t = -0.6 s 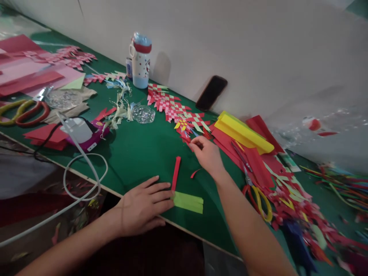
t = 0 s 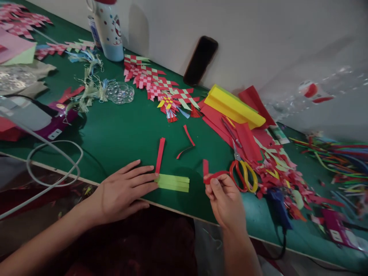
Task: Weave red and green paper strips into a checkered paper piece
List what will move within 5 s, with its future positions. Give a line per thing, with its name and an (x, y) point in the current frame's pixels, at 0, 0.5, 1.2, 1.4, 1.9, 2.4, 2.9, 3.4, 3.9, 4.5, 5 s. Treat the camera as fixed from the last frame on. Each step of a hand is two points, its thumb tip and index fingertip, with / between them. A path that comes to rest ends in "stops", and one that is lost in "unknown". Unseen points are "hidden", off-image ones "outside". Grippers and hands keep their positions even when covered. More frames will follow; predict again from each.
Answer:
green paper strips woven with a red strip: (171, 182) (171, 182) (171, 182) (171, 182) (171, 180) (166, 178) (154, 168) (159, 175) (148, 165) (157, 172) (151, 171)
folded red paper strip: (209, 176) (203, 187) (191, 195) (190, 200) (194, 202) (187, 198) (169, 177) (186, 173) (183, 162) (227, 189) (186, 201)
left hand: (148, 202)/(159, 186) (149, 203)/(159, 181) (148, 201)/(158, 189) (148, 201)/(158, 192) (147, 202)/(160, 189) (145, 204)/(160, 187) (146, 197)/(150, 185) (152, 189)/(152, 174) (150, 182)/(145, 176) (150, 180)/(144, 179) (154, 184)/(149, 180)
right hand: (212, 176)/(214, 182) (205, 189)/(202, 188) (196, 200)/(188, 197) (193, 199)/(186, 195) (192, 202)/(190, 195) (179, 194)/(178, 191) (173, 181)/(172, 178) (183, 175)/(178, 168) (182, 165)/(174, 159) (226, 189)/(227, 188) (188, 200)/(181, 205)

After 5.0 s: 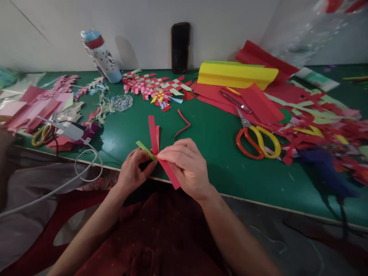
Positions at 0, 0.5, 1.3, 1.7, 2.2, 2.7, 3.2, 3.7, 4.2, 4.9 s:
green paper strips woven with a red strip: (149, 152) (164, 156) (163, 156) (161, 156) (159, 157) (163, 155) stops
folded red paper strip: (160, 157) (164, 162) (161, 169) (158, 165) (161, 152) (161, 151) (163, 158) (162, 156) (162, 156) (161, 160)
left hand: (154, 162)/(149, 160) (154, 162)/(151, 159) (155, 163)/(153, 157) (153, 160)/(152, 156) (157, 165)/(152, 158) (153, 160)/(153, 159) (150, 159)/(152, 158) (150, 160)/(152, 157) (150, 160)/(152, 158) (155, 164)/(159, 161)
right hand: (165, 158)/(153, 159) (168, 161)/(160, 161) (167, 170)/(158, 165) (163, 167)/(156, 167) (161, 154)/(163, 155) (160, 151)/(164, 149) (165, 165)/(167, 165) (163, 162)/(166, 163) (164, 161)/(166, 160) (174, 165)/(168, 160)

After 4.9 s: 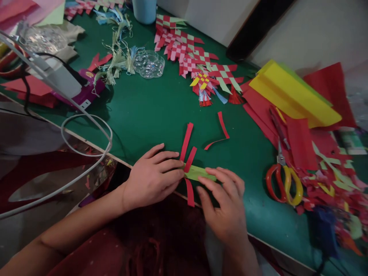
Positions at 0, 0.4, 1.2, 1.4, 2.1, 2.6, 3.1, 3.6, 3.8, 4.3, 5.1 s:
green paper strips woven with a red strip: (195, 173) (197, 174) (195, 174) (194, 174) (191, 174) (195, 176) (184, 170) (186, 173) (194, 178) (193, 173) (195, 172)
folded red paper strip: (189, 175) (186, 180) (186, 180) (185, 180) (189, 183) (188, 181) (191, 166) (190, 163) (191, 161) stops
left hand: (180, 177)/(185, 174) (181, 177)/(186, 176) (182, 178)/(185, 175) (181, 178)/(185, 175) (184, 182)/(183, 173) (181, 174)/(183, 172) (180, 177)/(182, 174) (180, 179)/(183, 178) (179, 180)/(184, 178) (180, 181)/(183, 176) (178, 191)/(187, 180)
right hand: (202, 186)/(199, 179) (210, 184)/(210, 180) (201, 181)/(201, 184) (202, 183)/(201, 186) (199, 169)/(195, 162) (210, 180)/(201, 170) (191, 172)/(190, 172) (191, 171)/(190, 170) (197, 170)/(195, 169) (207, 185)/(202, 178) (193, 181)/(189, 173)

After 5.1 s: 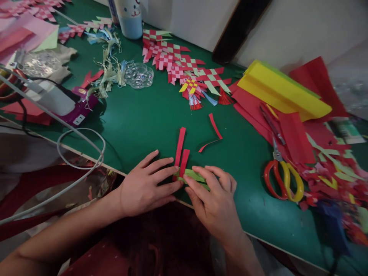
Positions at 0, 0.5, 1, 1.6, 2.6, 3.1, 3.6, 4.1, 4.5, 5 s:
folded red paper strip: (184, 163) (182, 164) (183, 164) (182, 163) (187, 189) stops
right hand: (188, 185)/(184, 177) (194, 175)/(190, 163) (181, 156)/(183, 155) (185, 154)/(182, 150) (209, 175)/(207, 170) (210, 174)/(208, 177) (211, 170)/(208, 166) (204, 161)/(203, 161) (208, 161)/(202, 157) (208, 172)/(205, 175)

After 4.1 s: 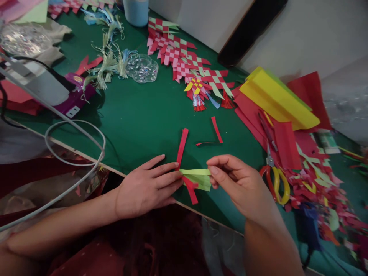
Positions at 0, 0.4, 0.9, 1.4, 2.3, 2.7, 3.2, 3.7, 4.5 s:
right hand: (208, 166)/(206, 165) (210, 165)/(204, 160) (209, 176)/(205, 178) (209, 177)/(207, 178) (208, 177)/(198, 174) (206, 177)/(198, 179) (201, 172)/(197, 165) (194, 161)/(189, 161) (194, 177)/(188, 172)

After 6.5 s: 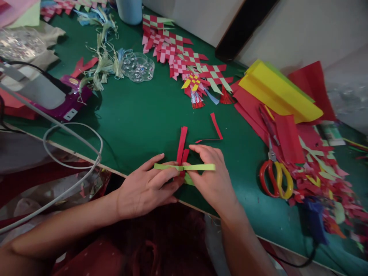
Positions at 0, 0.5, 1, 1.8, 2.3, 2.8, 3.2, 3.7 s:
green paper strips woven with a red strip: (184, 169) (194, 175) (186, 173) (187, 175) (191, 176) (190, 175) (186, 175) (185, 174)
left hand: (177, 194)/(183, 180) (178, 198)/(184, 179) (178, 198)/(184, 178) (176, 197)/(185, 182) (188, 213)/(186, 170) (181, 211)/(186, 176) (171, 210)/(182, 182) (169, 211)/(183, 182)
right hand: (188, 161)/(188, 147) (218, 162)/(206, 148) (190, 181)/(185, 171) (196, 176)/(184, 166) (202, 168)/(181, 159) (201, 167)/(181, 159) (191, 169)/(185, 163) (189, 170)/(188, 171)

